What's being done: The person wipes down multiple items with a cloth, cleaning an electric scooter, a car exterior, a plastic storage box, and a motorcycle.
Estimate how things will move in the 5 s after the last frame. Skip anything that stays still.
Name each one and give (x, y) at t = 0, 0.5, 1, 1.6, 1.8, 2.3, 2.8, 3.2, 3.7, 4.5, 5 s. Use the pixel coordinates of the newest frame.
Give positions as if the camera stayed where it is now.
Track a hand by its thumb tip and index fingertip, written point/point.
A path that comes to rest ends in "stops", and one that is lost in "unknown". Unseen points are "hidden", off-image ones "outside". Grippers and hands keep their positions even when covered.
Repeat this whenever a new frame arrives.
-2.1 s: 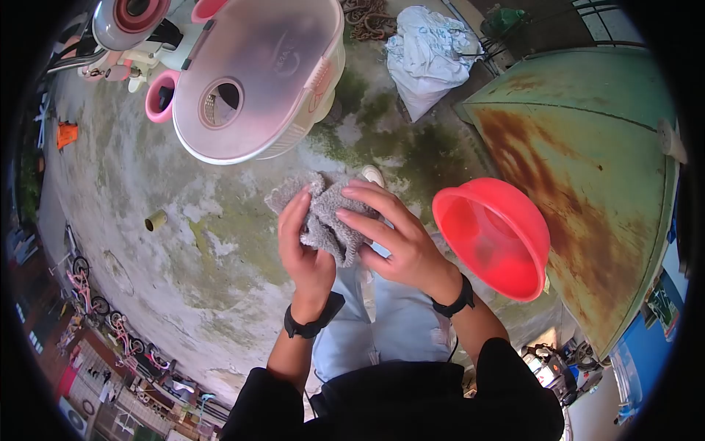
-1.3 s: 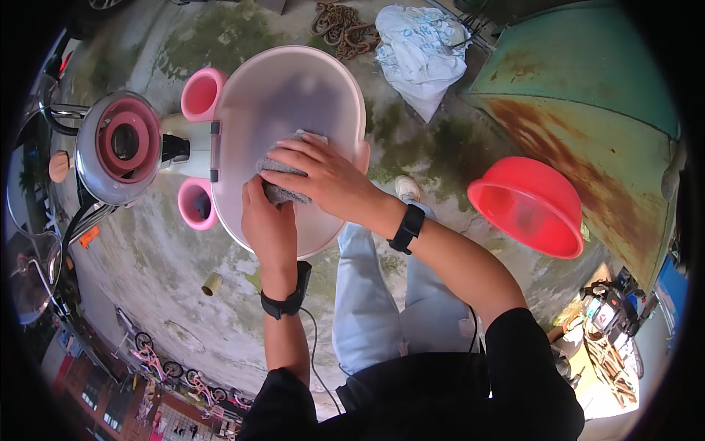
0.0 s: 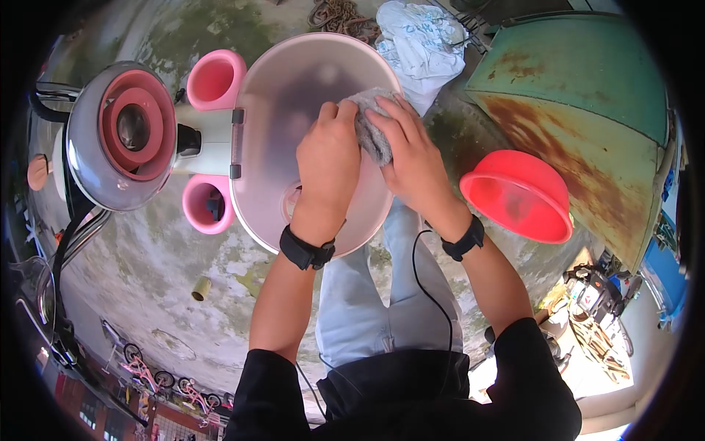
grey cleaning cloth: (372, 125) (361, 153) (248, 130) (365, 230) (383, 158) (376, 203) (321, 349) (185, 404) (52, 219) (67, 79) (82, 238)
left hand: (345, 130)/(349, 114) (332, 166)/(339, 140) (229, 146)/(226, 125) (353, 248)/(341, 232) (368, 180)/(359, 159) (358, 219)/(352, 205) (313, 358)/(307, 342) (197, 397)/(160, 385) (93, 254)/(51, 206) (81, 81)/(65, 52) (139, 274)/(74, 233)
right hand: (390, 153)/(370, 114) (386, 167)/(355, 133) (258, 156)/(231, 117) (378, 242)/(353, 229) (395, 174)/(371, 151) (386, 222)/(363, 194) (336, 356)/(312, 335) (224, 420)/(160, 423) (76, 255)/(33, 202) (81, 117)/(83, 49) (104, 256)/(62, 237)

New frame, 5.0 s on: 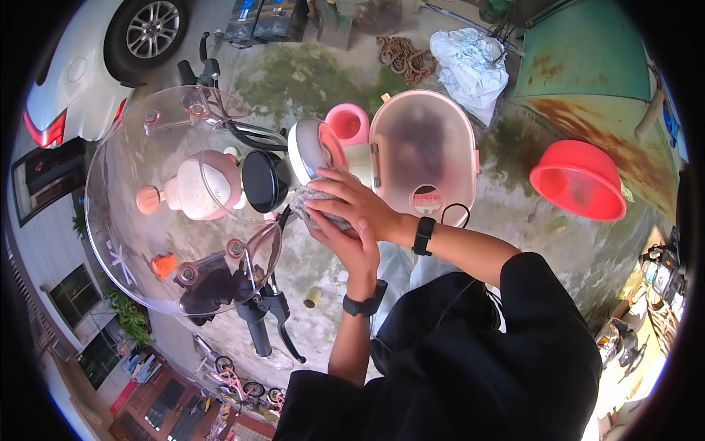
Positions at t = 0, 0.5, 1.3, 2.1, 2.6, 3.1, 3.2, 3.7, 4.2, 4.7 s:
grey cleaning cloth: (319, 207) (331, 139) (340, 156) (316, 343) (253, 373) (243, 349) (243, 350) (246, 367) (239, 354) (242, 383)
left hand: (366, 218)/(308, 207) (376, 143)/(352, 130) (393, 168)/(372, 144) (368, 382)/(338, 377) (272, 385)/(242, 376) (249, 356)/(233, 334) (248, 355)/(237, 338) (246, 374)/(241, 362) (231, 357)/(233, 336) (232, 382)/(232, 367)
right hand: (328, 219)/(308, 206) (350, 162)/(347, 129) (367, 182)/(364, 152) (347, 340)/(319, 329) (273, 376)/(241, 373) (259, 354)/(229, 350) (259, 355)/(228, 351) (261, 378)/(230, 368) (255, 361)/(229, 354) (252, 384)/(234, 377)

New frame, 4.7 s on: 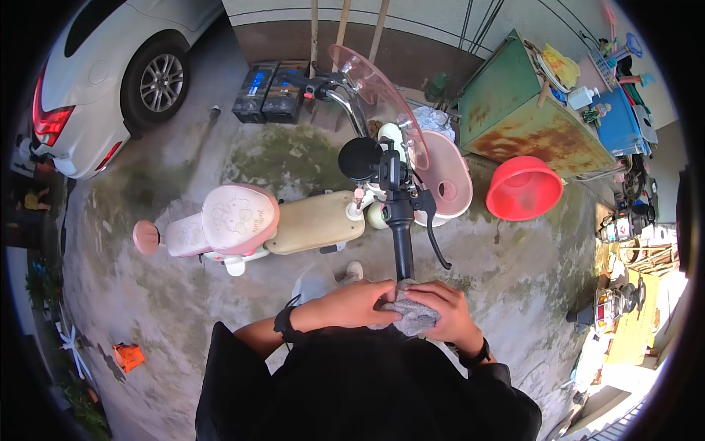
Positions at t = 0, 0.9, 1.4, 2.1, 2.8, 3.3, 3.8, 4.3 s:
grey cleaning cloth: (411, 311) (351, 148) (348, 139) (353, 145) (347, 162) (361, 150) (319, 186) (387, 155)
left hand: (398, 319)/(387, 301) (342, 158)/(344, 142) (338, 147)/(337, 131) (340, 153)/(341, 136) (334, 174)/(339, 156) (354, 163)/(362, 146) (319, 189)/(333, 167) (375, 179)/(395, 144)
right hand: (415, 319)/(408, 292) (346, 171)/(345, 143) (337, 147)/(338, 129) (340, 156)/(343, 138) (337, 176)/(339, 157) (355, 165)/(362, 145) (321, 210)/(332, 169) (375, 176)/(410, 138)

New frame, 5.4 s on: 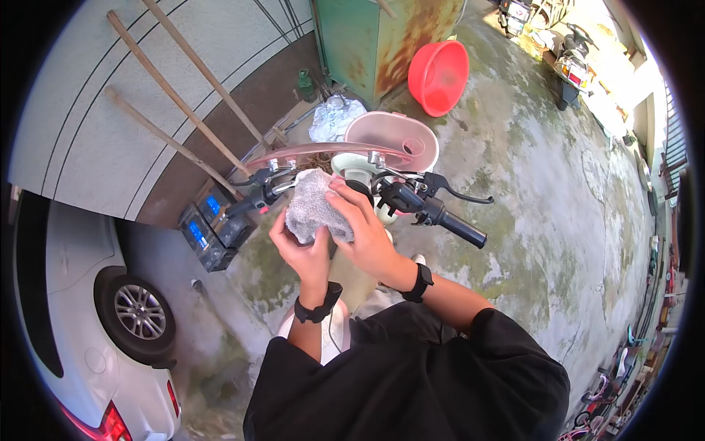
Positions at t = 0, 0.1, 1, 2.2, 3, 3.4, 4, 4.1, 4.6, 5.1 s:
grey cleaning cloth: (315, 207) (295, 199) (271, 181) (339, 187) (448, 222) (484, 241) (482, 180) (455, 173) (493, 199) (485, 196)
left hand: (316, 222)/(287, 208) (297, 216)/(280, 204) (272, 183)/(258, 177) (335, 190)/(326, 180) (463, 251)/(450, 233) (498, 259)/(491, 243) (483, 206)/(484, 182) (463, 199)/(460, 175) (498, 214)/(492, 197) (486, 206)/(480, 188)
right hand: (333, 234)/(327, 196) (308, 221)/(299, 188) (289, 194)/(279, 154) (340, 229)/(354, 186) (456, 242)/(452, 213) (491, 252)/(485, 231) (485, 198)/(484, 171) (465, 189)/(459, 164) (491, 200)/(481, 189) (480, 195)/(476, 183)

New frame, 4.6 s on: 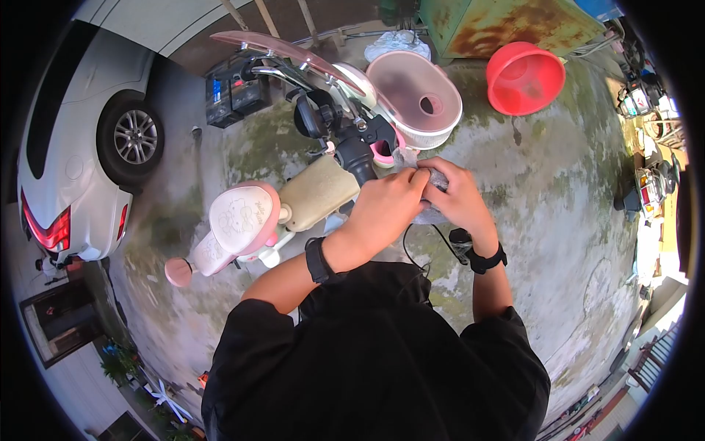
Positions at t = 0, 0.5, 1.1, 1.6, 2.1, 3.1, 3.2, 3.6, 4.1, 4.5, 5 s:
grey cleaning cloth: (424, 185) (417, 175) (355, 256) (227, 232) (229, 241) (232, 239) (225, 228) (239, 198) (246, 201) (247, 209) (214, 226)
left hand: (420, 206)/(420, 180) (413, 187)/(414, 161) (348, 280)/(352, 242) (234, 242)/(223, 222) (229, 257)/(222, 249) (233, 252)/(225, 245) (227, 241)/(220, 234) (238, 209)/(234, 200) (245, 213)/(241, 203) (247, 224)/(243, 213) (214, 237)/(210, 225)
right hand: (421, 184)/(421, 166) (411, 168)/(418, 155) (349, 280)/(364, 234) (234, 243)/(217, 225) (231, 251)/(218, 245) (230, 243)/(219, 239) (225, 232)/(214, 229) (243, 201)/(231, 195) (251, 201)/(237, 197) (251, 212)/(237, 206) (217, 226)/(206, 221)

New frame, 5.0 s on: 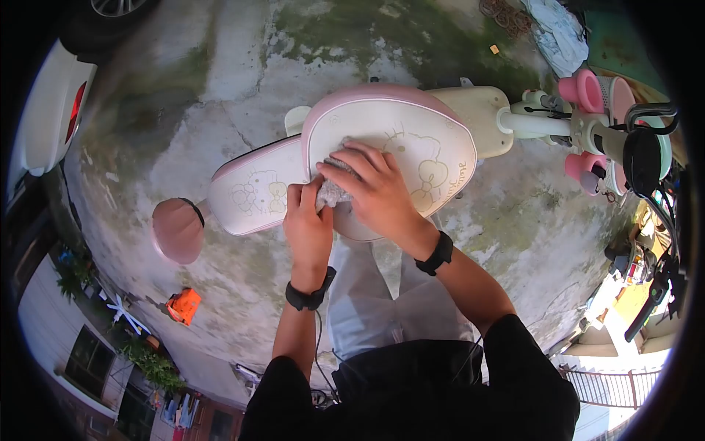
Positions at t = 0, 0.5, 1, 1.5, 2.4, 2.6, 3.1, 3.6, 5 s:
grey cleaning cloth: (339, 182) (318, 189) (339, 257) (245, 230) (258, 229) (233, 217) (281, 195) (221, 208) (143, 225)
left hand: (322, 203)/(321, 174) (307, 205)/(301, 186) (333, 275)/(323, 255) (247, 245)/(234, 229) (252, 246)/(246, 230) (229, 234)/(221, 218) (271, 210)/(270, 188) (222, 222)/(210, 209) (137, 227)/(143, 210)
right hand: (352, 188)/(324, 167) (331, 209)/(298, 183) (348, 274)/(326, 267) (266, 240)/(240, 219) (267, 239)/(245, 222) (239, 223)/(219, 210) (290, 210)/(279, 185) (227, 217)/(209, 200) (143, 235)/(135, 220)

